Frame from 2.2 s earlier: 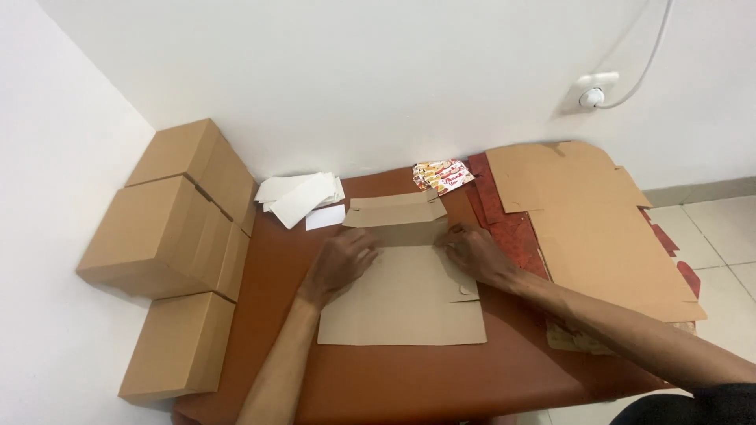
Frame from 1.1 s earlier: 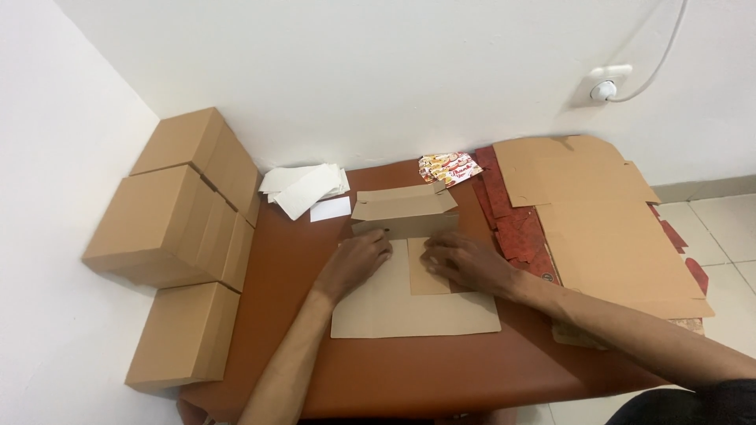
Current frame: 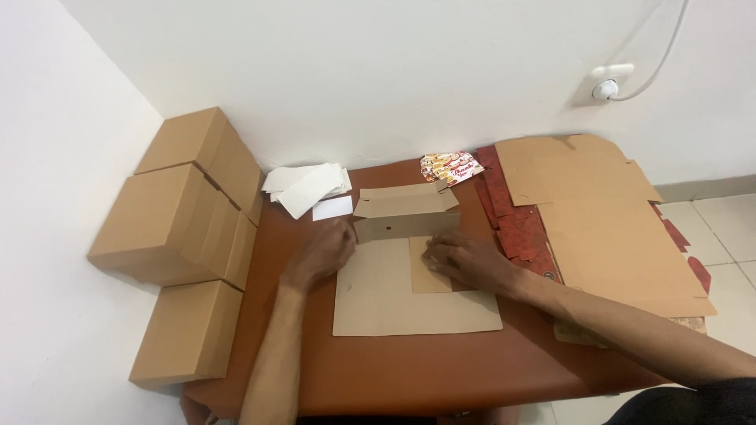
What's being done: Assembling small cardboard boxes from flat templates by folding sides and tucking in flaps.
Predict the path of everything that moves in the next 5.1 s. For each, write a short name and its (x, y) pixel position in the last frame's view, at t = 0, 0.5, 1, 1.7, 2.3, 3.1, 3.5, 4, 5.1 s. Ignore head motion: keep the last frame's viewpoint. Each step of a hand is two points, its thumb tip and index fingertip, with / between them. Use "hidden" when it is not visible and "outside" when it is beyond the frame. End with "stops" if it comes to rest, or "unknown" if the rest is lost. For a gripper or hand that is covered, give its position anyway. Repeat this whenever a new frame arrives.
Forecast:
brown cardboard box template with hinged lid: (412, 259) (413, 259) (412, 260) (411, 260) (410, 261) (429, 242) (474, 221) (446, 248) (486, 211)
left hand: (352, 240)/(351, 243) (355, 240)/(352, 237) (354, 220)/(346, 226) (387, 250)/(377, 235) (398, 281)/(410, 257) (411, 291)/(413, 260) (406, 277)/(413, 235) (401, 277)/(402, 234) (412, 276)/(421, 268)
right hand: (433, 267)/(429, 254) (427, 271)/(426, 258) (427, 273)/(425, 258) (435, 280)/(426, 257) (439, 270)/(433, 253) (463, 216)/(459, 206) (523, 208)/(525, 194) (477, 220)/(457, 209) (453, 248)/(462, 245)

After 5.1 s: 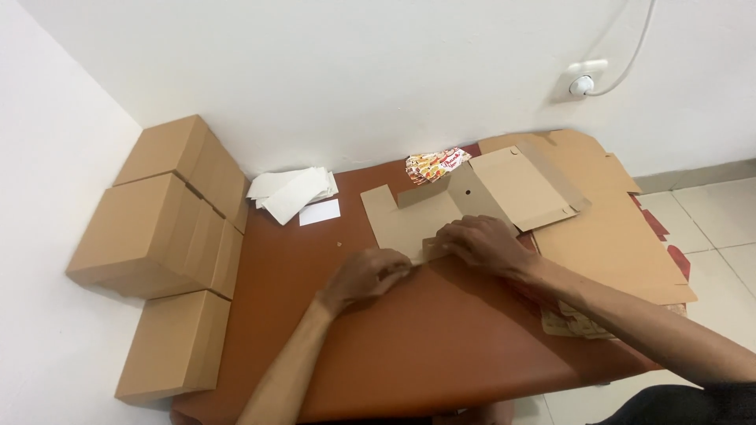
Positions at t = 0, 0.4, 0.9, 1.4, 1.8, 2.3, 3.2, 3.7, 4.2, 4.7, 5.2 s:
brown cardboard box template with hinged lid: (470, 209) (472, 216) (467, 212) (466, 212) (463, 211) (462, 210) (449, 206) (446, 206) (423, 217) stops
left hand: (400, 277)/(409, 268) (395, 253)/(384, 237) (393, 257)/(394, 232) (398, 259)/(408, 244) (400, 259)/(412, 248) (406, 264)/(415, 251) (409, 254)/(421, 245) (419, 259)/(420, 259) (424, 258)/(418, 267) (420, 258)/(414, 269) (415, 255)/(409, 269)
right hand: (440, 247)/(448, 244) (427, 256)/(429, 253) (421, 253)/(427, 251) (421, 255)/(428, 256) (418, 257)/(421, 255) (420, 261)/(419, 255) (465, 256)/(445, 232) (448, 241)/(441, 223) (418, 245)/(437, 261) (418, 248)/(445, 262) (417, 244)/(449, 265)

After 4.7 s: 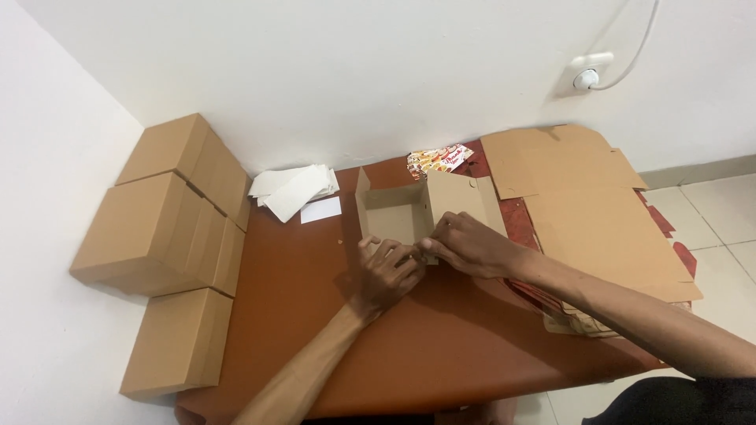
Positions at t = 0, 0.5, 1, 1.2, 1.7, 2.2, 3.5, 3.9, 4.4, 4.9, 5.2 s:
brown cardboard box template with hinged lid: (425, 214) (425, 215) (424, 214) (424, 214) (423, 215) (408, 237) (386, 250) (365, 242) stops
left hand: (422, 256)/(416, 267) (417, 253)/(412, 267) (417, 252)/(414, 258) (419, 257)/(414, 252) (416, 257)/(412, 256) (367, 270)/(369, 244) (411, 281)/(408, 277) (399, 264)/(412, 260) (405, 280)/(411, 277) (432, 275)/(426, 275) (427, 267)/(419, 274)
right hand: (421, 246)/(448, 260) (419, 242)/(452, 263) (420, 270)/(424, 261) (424, 262)/(416, 255) (434, 258)/(423, 252) (432, 261)/(439, 268) (435, 234)/(432, 219) (432, 272)/(435, 268) (448, 231)/(447, 228) (433, 261)/(411, 249) (433, 259)/(421, 253)

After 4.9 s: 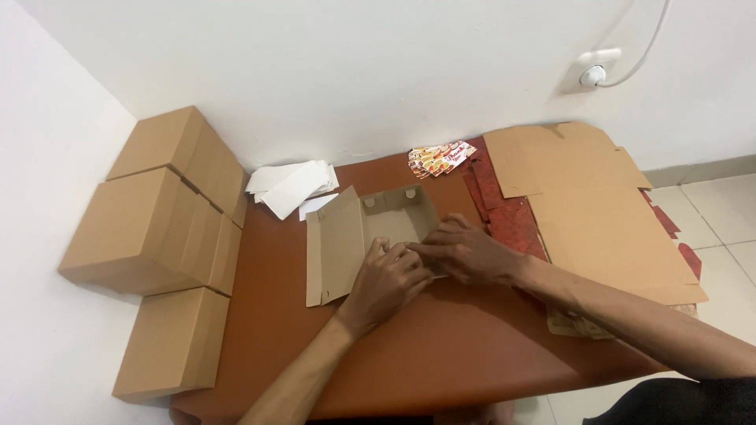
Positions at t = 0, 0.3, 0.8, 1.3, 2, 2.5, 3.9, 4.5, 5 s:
brown cardboard box template with hinged lid: (366, 238) (365, 239) (368, 238) (369, 235) (370, 233) (373, 230) (411, 227) (408, 230) (406, 232)
left hand: (432, 274)/(426, 275) (428, 266)/(419, 273) (418, 265)/(414, 272) (417, 261)/(413, 263) (419, 259)/(413, 269) (433, 263)/(413, 245) (407, 265)/(414, 254) (410, 267)/(418, 259) (409, 268)/(420, 261)
right hand: (433, 260)/(411, 248) (433, 258)/(421, 252) (436, 272)/(414, 256) (425, 271)/(414, 250) (426, 271)/(426, 257) (435, 254)/(433, 250) (429, 266)/(426, 269) (423, 266)/(431, 268) (421, 267)/(434, 271)

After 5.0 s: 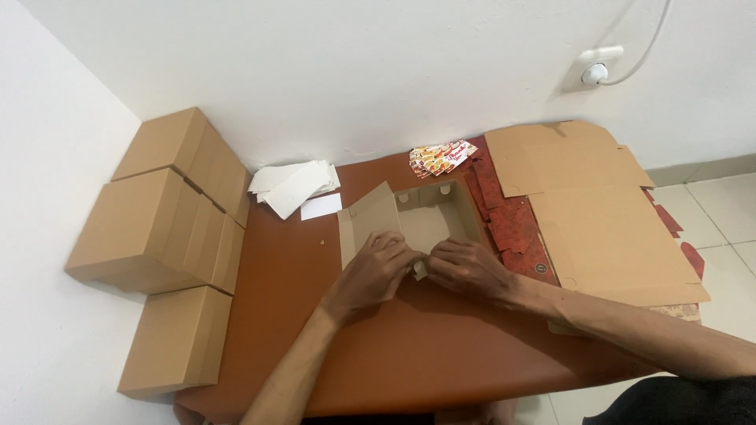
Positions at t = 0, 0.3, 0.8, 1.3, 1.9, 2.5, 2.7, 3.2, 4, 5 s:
brown cardboard box template with hinged lid: (406, 230) (406, 229) (403, 229) (404, 227) (390, 217) (397, 218) (400, 217) (408, 258) (384, 218) (361, 224)
left hand: (409, 267)/(421, 260) (414, 276)/(422, 261) (407, 265)/(419, 242) (391, 273)/(410, 236) (353, 230)/(375, 226) (353, 225)/(360, 214) (353, 222)/(353, 203) (368, 245)/(374, 214) (369, 261)/(377, 233) (421, 255)/(411, 258)
right hand: (421, 265)/(434, 270) (424, 263)/(437, 264) (423, 264)/(429, 263) (419, 260)/(427, 257) (439, 231)/(435, 219) (464, 194)/(464, 173) (463, 196)/(459, 175) (459, 203)/(450, 195) (460, 219)/(443, 218) (421, 239)/(413, 241)

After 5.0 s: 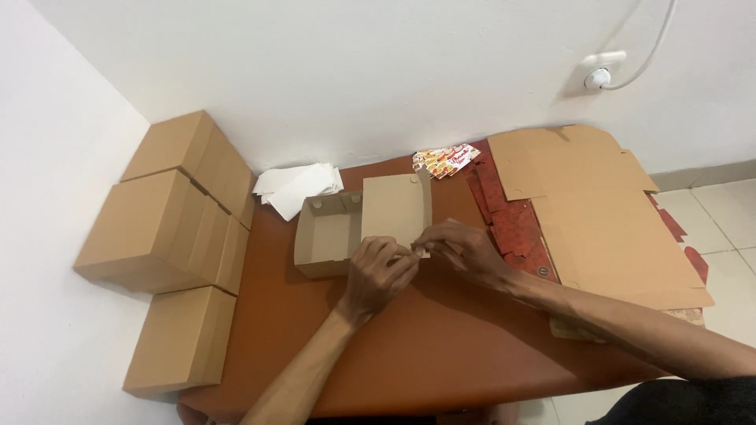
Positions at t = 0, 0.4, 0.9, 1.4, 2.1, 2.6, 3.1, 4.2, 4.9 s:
brown cardboard box template with hinged lid: (364, 227) (364, 227) (364, 223) (369, 220) (391, 236) (424, 214) stops
left hand: (423, 257)/(413, 261) (415, 252)/(408, 265) (413, 252)/(414, 240) (416, 248)/(419, 248) (396, 292)/(384, 276) (387, 247)/(383, 223) (399, 258)/(398, 264) (412, 267)/(421, 256) (419, 275)/(425, 256)
right hand: (423, 242)/(415, 244) (423, 246)/(417, 248) (424, 253)/(419, 250) (427, 250)/(423, 243) (472, 228)/(459, 204) (437, 256)/(439, 258) (424, 261)/(423, 260) (428, 264)/(436, 273) (428, 258)/(445, 273)

